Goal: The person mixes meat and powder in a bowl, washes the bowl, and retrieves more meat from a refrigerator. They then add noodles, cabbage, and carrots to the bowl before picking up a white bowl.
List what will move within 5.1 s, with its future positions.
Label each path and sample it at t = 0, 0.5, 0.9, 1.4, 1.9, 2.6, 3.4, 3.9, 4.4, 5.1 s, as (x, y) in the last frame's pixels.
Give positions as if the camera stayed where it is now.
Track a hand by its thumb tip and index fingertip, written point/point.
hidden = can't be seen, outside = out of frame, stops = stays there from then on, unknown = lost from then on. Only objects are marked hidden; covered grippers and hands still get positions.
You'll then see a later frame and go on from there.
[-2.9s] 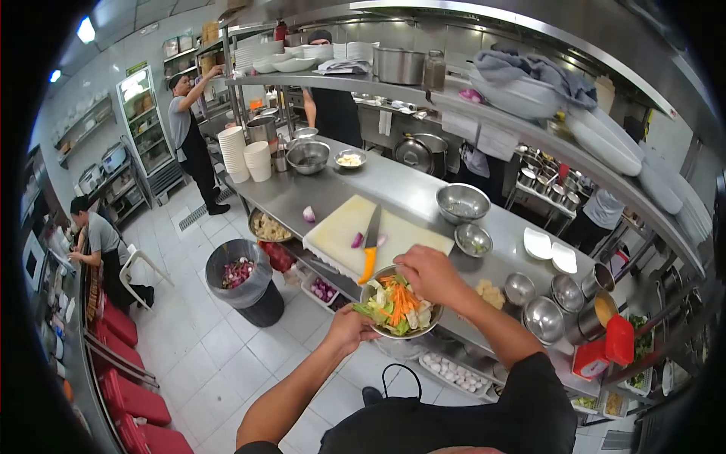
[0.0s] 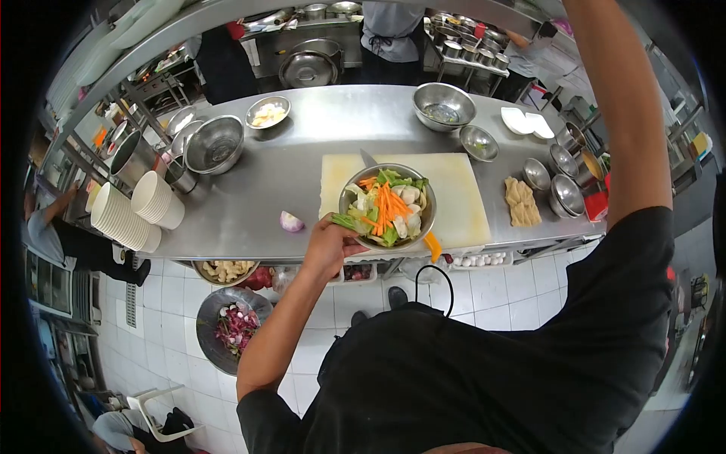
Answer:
steel bowl of chopped vegetables: hidden hidden hidden (395, 208) (485, 174) (499, 141) (496, 148) stops
small steel bowl: (535, 175) (535, 175) (535, 175) (535, 175) (535, 175) (519, 180) (539, 221) (537, 293) (529, 251) (537, 252)
nested steel mixing bowls: (564, 161) (564, 161) (564, 161) (564, 161) (564, 161) (564, 161) (564, 161) (564, 161) (564, 161) (541, 155)
handful of green vegetable pieces: hidden hidden hidden (415, 192) (490, 167) (500, 135) (500, 135) hidden hidden hidden

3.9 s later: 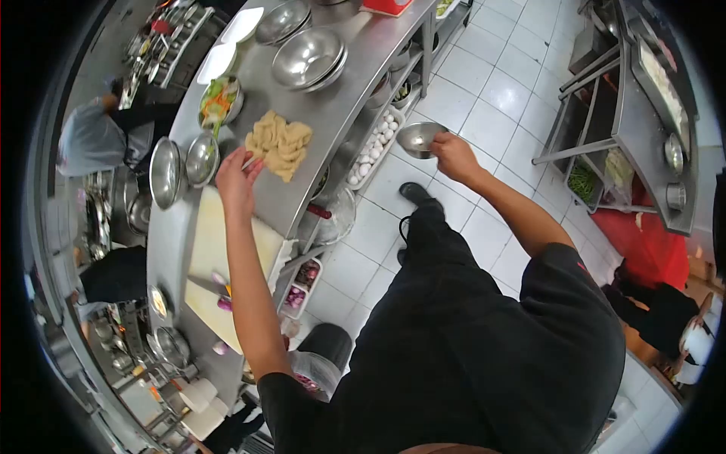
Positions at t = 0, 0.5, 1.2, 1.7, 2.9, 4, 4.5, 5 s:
small steel bowl: (422, 140) (373, 102) (385, 90) (364, 114) hidden hidden hidden hidden
nested steel mixing bowls: (282, 22) (282, 22) (278, 28) (255, 3) (675, 104) (670, 94) stops
small steel bowl with green scraps: (202, 159) (202, 159) (202, 159) (202, 159) (202, 159) (216, 174) (380, 209) (323, 193)
left hand: (240, 148)/(244, 146) (244, 48)/(242, 55) (242, 51)/(246, 51) (202, 53)/(205, 53) (475, 44)/(470, 60) (228, 186)/(232, 186) (377, 234)/(376, 230) (348, 184)/(347, 184)
right hand: (440, 155)/(434, 151) (385, 116)/(377, 110) (404, 104)/(397, 99) (371, 121)/(367, 117) (675, 104)/(667, 96) (464, 114)/(461, 115) (523, 172)/(520, 174) (542, 199)/(539, 200)

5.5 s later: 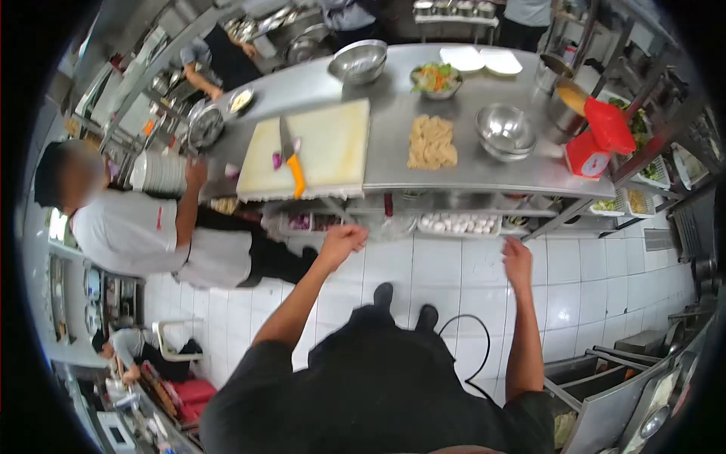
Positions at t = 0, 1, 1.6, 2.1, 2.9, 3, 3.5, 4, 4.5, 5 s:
left hand: (364, 234)/(366, 235) (270, 103)/(276, 104) (251, 134)/(257, 138) (240, 313)/(243, 312) (246, 406)/(248, 405) (236, 423)/(235, 419) (197, 439)/(199, 437) (171, 419)/(175, 419) (135, 367)/(138, 367) (117, 284)/(119, 286)
right hand: (505, 246)/(504, 240) (419, 137)/(430, 141) (339, 69)/(348, 65) (325, 157)/(327, 129) (303, 346)/(304, 334) (284, 366)/(285, 356) (344, 362)/(345, 363) (204, 325)/(207, 326) (177, 301)/(181, 302) (175, 265)/(177, 268)

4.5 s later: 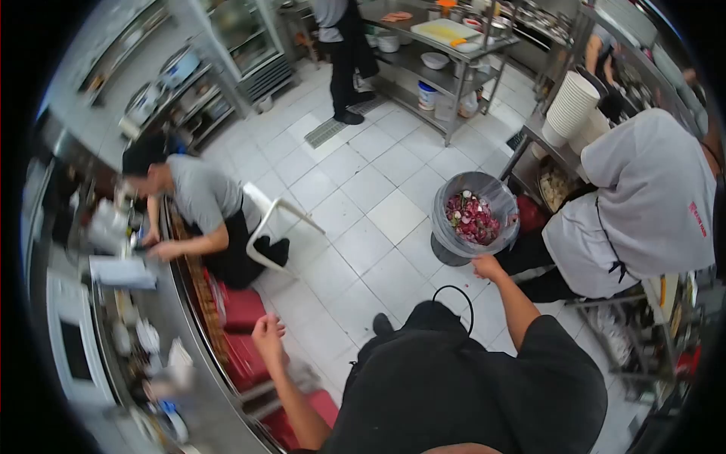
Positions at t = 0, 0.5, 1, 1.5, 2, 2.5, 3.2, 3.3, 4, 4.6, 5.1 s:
white bowl: hidden hidden hidden hidden hidden hidden hidden (396, 40) (377, 147) (380, 343) (511, 449)
left hand: (271, 313)/(276, 315) (332, 110)/(331, 116) (365, 50)/(364, 57) (398, 49)/(392, 45) (393, 48)/(392, 44) (391, 43)/(391, 41) (393, 42)/(392, 41) (394, 43)/(393, 43) (363, 133)/(365, 130) (390, 311)/(402, 330) (522, 431)/(526, 419)
right hand: (471, 260)/(470, 263) (463, 193)/(462, 199) (447, 126)/(446, 129) (436, 145)/(438, 147) (408, 103)/(410, 109) (378, 104)/(377, 110) (389, 96)/(392, 103) (391, 96)/(392, 102) (361, 150)/(352, 155) (347, 328)/(348, 320) outside/(476, 453)

